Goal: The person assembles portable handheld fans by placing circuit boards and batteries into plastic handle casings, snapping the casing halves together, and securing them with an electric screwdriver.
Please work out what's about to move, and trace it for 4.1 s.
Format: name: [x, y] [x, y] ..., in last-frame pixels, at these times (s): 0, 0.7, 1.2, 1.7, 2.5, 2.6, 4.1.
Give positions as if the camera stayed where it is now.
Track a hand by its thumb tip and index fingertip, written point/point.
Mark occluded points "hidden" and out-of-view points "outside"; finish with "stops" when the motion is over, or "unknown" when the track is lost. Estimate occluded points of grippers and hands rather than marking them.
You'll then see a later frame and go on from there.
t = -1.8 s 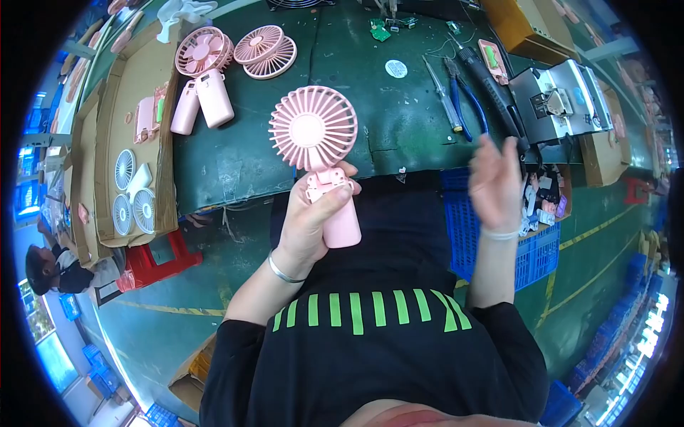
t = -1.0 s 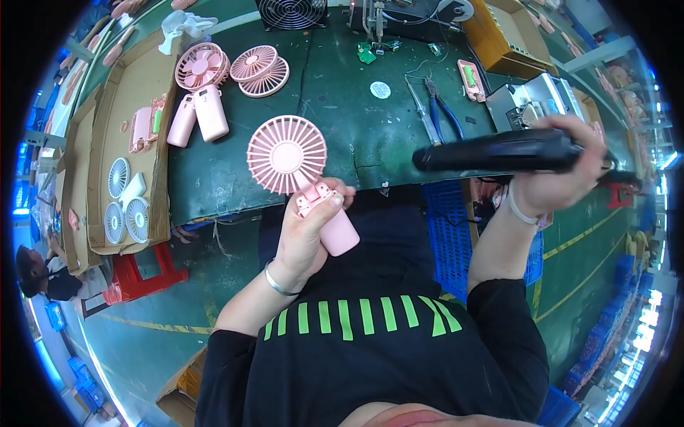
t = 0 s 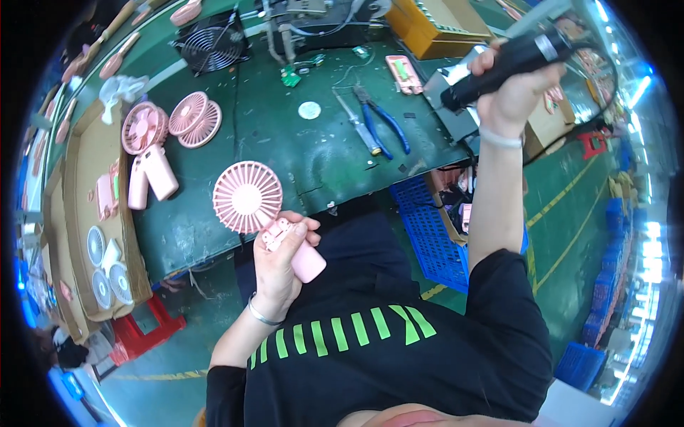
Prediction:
pink handheld fan: [265, 218] [268, 219] [264, 231] [259, 246] [253, 254] [252, 254] [280, 220]
black electric screwdriver: [507, 67] [305, 274] [315, 315] [363, 333] [379, 334] [379, 334] [388, 267]
left hand: [302, 226]/[299, 217] [310, 230]/[302, 215] [317, 243]/[304, 225] [323, 255]/[313, 235] [325, 259]/[313, 245] [325, 259]/[312, 245] [312, 234]/[315, 217]
right hand: [564, 73]/[498, 47] [467, 287]/[388, 236] [465, 351]/[373, 335] [443, 384]/[393, 372] [480, 386]/[405, 383] [478, 387]/[403, 384] [444, 271]/[458, 240]

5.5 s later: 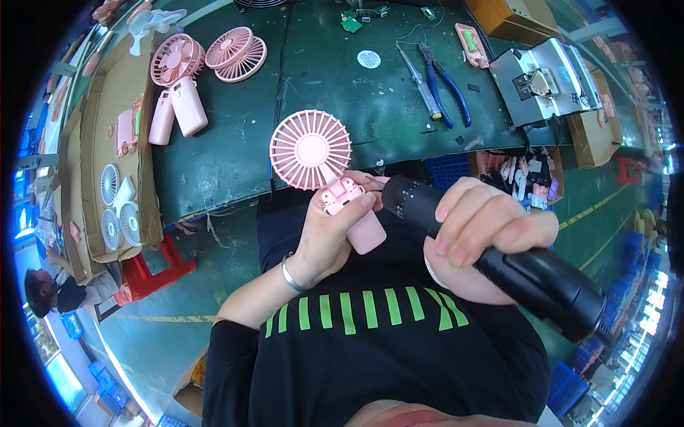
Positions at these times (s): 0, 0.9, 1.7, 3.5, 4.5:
pink handheld fan: [325, 177] [318, 173] [317, 173] [375, 165] [390, 152]
black electric screwdriver: [496, 254] [479, 80] stops
pink handle casing cover: hidden [368, 201] [348, 198] [391, 76] [391, 76]
left hand: [370, 198]/[373, 180] [327, 180]/[338, 142] [342, 181]/[337, 162] [389, 192]/[393, 171] [408, 178]/[406, 164]
right hand: [539, 286]/[510, 239] [490, 98]/[465, 97] [348, 203]/[357, 179] [493, 185]/[495, 184] [535, 184]/[527, 172]

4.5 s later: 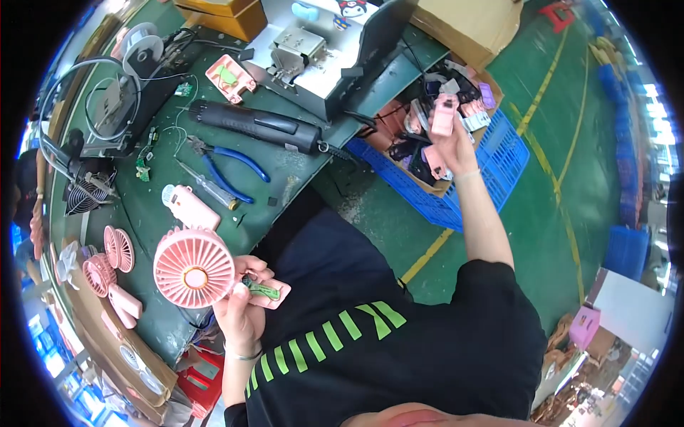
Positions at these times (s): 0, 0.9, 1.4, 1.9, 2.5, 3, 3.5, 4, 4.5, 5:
pink handheld fan: [216, 276] [194, 302] [186, 311] [184, 316] [184, 309] [186, 306] [187, 312] [191, 308] stops
pink handle casing cover: [444, 115] [219, 257] [200, 263] [205, 263] [200, 271] [202, 267] [196, 271] [206, 264] stops
left hand: [240, 287]/[245, 262] [200, 304]/[203, 285] [183, 311]/[182, 296] [183, 317]/[182, 303] [186, 307]/[188, 290] [191, 308]/[194, 289] [192, 311]/[195, 292] [197, 307]/[198, 288] stops
right hand: [455, 115]/[438, 109] [217, 248]/[203, 237] [209, 252]/[191, 256] [207, 250]/[193, 237] [206, 258]/[192, 257] [209, 269]/[207, 263] [206, 276]/[210, 271] [214, 264]/[212, 260] stops

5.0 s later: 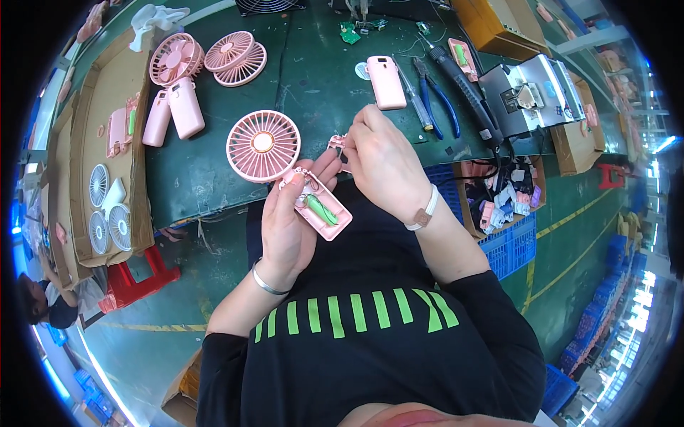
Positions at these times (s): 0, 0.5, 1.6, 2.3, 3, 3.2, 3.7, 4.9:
pink handheld fan: [286, 172] [287, 172] [273, 160] [277, 161] [300, 160] [300, 159] [309, 170] [296, 177]
black electric screwdriver: [469, 92] [469, 92] [469, 92] [469, 92] [469, 92] [469, 92] [469, 92] [461, 291]
pink handle casing cover: [345, 153] [359, 154] [319, 186] [321, 196] [333, 212] [339, 200] [330, 216] hidden
left hand: [297, 171]/[313, 160] [299, 172]/[315, 160] [291, 170]/[301, 145] [305, 172]/[306, 145] [326, 196]/[328, 151] [334, 192]/[332, 150] [343, 205]/[341, 160] [349, 192]/[350, 170]
right hand: [354, 149]/[357, 144] [352, 144]/[368, 134] [327, 207]/[325, 156] [328, 219]/[324, 172] [337, 214]/[325, 220] [428, 155]/[394, 165] [506, 140]/[484, 125] [441, 316]/[453, 300]

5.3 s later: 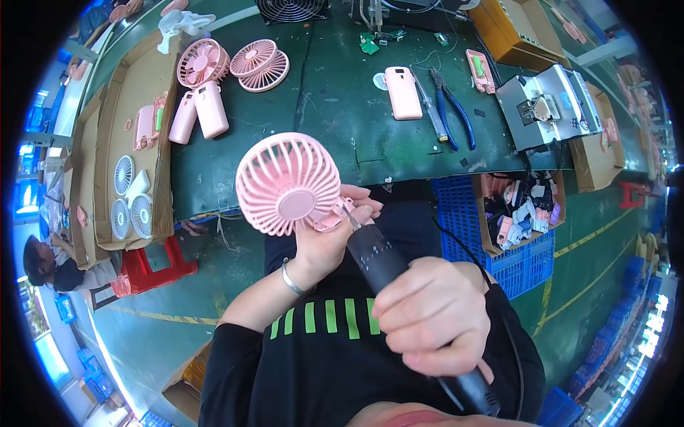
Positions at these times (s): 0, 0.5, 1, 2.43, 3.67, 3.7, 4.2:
pink handheld fan: [302, 196] [298, 198] [337, 179] [358, 185] outside stops
black electric screwdriver: [419, 318] [427, 322] [593, 85] [477, 246] [501, 179] [500, 179] [496, 156]
left hand: [368, 210]/[362, 190] [368, 214]/[364, 194] [367, 201]/[372, 191] [380, 220]/[386, 206] [235, 14]/[213, 9] [246, 20]/[226, 11] [294, 51]/[288, 42]
right hand: [430, 366]/[418, 351] [501, 375]/[425, 355] [644, 111]/[596, 68] [538, 284]/[485, 239] [552, 213]/[483, 147] [551, 215]/[483, 149] [560, 183]/[483, 126]

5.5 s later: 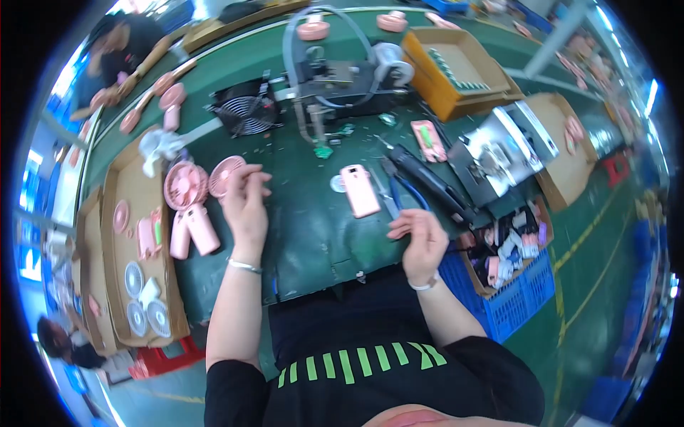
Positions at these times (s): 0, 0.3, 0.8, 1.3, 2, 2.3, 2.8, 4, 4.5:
pink fan with open handle: [573, 132] [573, 132] [573, 132] [573, 132] [573, 132] [573, 132] [573, 132] [533, 146] [617, 140]
left hand: [258, 173]/[261, 167] [249, 177]/[252, 169] [266, 182]/[268, 177] [266, 182]/[266, 177] [269, 187]/[270, 182] [274, 186]/[275, 181] [274, 187]/[276, 182] [281, 190]/[284, 187] [293, 185]/[296, 179]
right hand: [420, 216]/[402, 213] [389, 266]/[381, 275] [499, 241]/[496, 243] [499, 223]/[507, 221] [571, 179]/[567, 178] [570, 180]/[574, 172] [566, 167]/[578, 161] [526, 128]/[525, 133] [642, 159]/[647, 158]

